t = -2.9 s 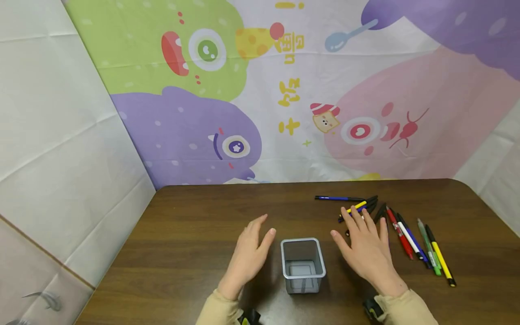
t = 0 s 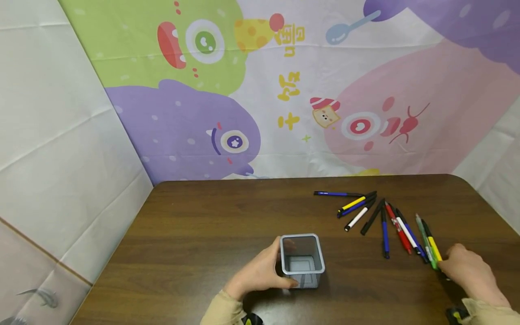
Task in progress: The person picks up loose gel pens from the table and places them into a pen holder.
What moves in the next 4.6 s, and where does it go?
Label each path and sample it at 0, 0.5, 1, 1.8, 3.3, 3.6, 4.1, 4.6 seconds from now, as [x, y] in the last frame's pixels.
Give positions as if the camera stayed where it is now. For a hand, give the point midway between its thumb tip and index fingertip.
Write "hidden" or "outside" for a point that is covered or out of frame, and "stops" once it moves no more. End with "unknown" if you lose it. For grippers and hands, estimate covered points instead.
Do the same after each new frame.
yellow pen with black ends: hidden hidden hidden [441, 235] [395, 224] [373, 220] [334, 228] [305, 245]

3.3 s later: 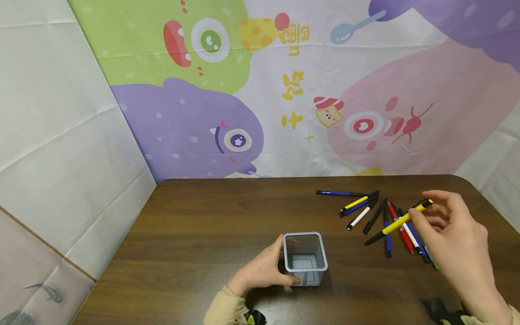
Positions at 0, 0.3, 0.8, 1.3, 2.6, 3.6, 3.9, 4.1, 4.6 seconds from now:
yellow pen with black ends: [398, 223] [377, 219] [338, 226] [309, 242] [291, 248] [291, 244] [295, 244] [292, 244] [290, 244]
right hand: [405, 201] [384, 195] [339, 201] [305, 218] [283, 225] [289, 219] [293, 219] [289, 220] [294, 217]

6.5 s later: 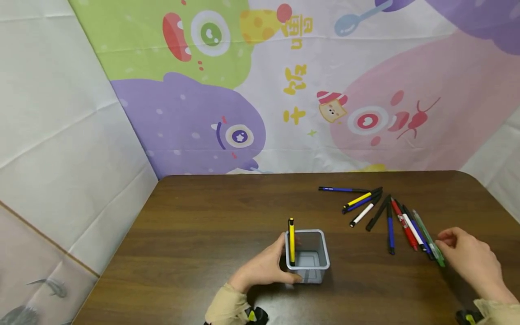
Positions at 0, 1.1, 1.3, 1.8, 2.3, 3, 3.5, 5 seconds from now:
translucent green pen: [429, 238] [427, 237] [427, 237] [429, 235] [433, 231] [438, 228] [442, 222] [398, 216]
right hand: [429, 235] [425, 246] [425, 247] [427, 245] [432, 237] [437, 227] [442, 218] [399, 199]

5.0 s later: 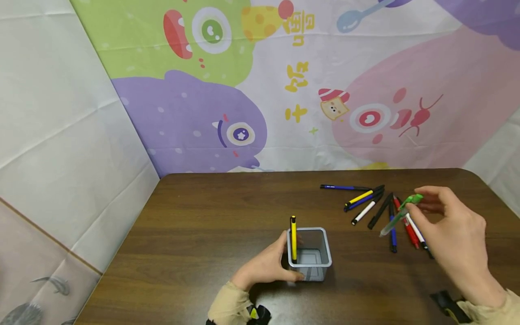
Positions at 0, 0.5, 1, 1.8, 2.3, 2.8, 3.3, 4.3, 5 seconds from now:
translucent green pen: [401, 214] [375, 214] [356, 212] [322, 232] [309, 240] [304, 243] [302, 242] stops
right hand: [401, 197] [378, 193] [361, 191] [321, 207] [305, 218] [298, 222] [295, 221] [297, 220] [339, 208]

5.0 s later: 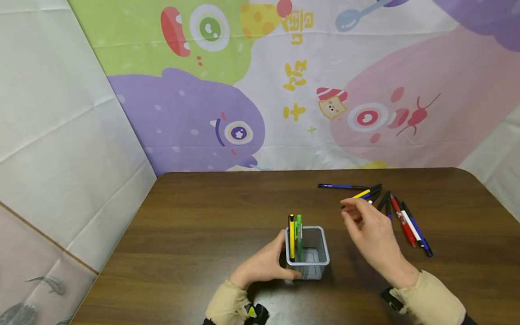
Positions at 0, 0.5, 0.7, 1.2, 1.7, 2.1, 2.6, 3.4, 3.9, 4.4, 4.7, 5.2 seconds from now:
blue pen with black ends: [418, 229] [418, 229] [418, 229] [418, 229] [418, 229] [416, 228] [416, 228] [416, 228] [422, 228] [423, 225] [424, 219] [426, 217]
right hand: [336, 207] [383, 199] [398, 198] [410, 211] [414, 228] [412, 233] [413, 237] [418, 238] [421, 239] [425, 231] [427, 225] [427, 213]

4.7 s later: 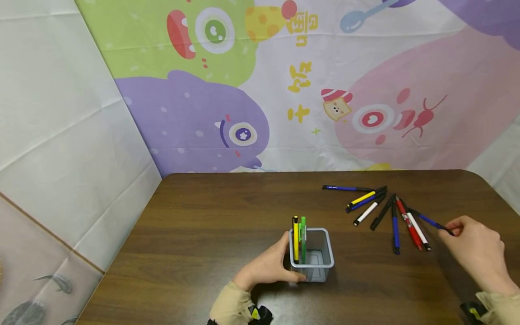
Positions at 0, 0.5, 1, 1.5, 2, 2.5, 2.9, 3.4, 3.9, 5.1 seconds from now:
blue pen with black ends: [431, 222] [432, 219] [427, 221] [413, 220] [397, 216] [378, 210] [361, 215] [340, 218] [327, 231] [314, 245]
right hand: [434, 227] [434, 216] [426, 212] [414, 200] [400, 193] [382, 183] [366, 185] [348, 190] [329, 202] [309, 220]

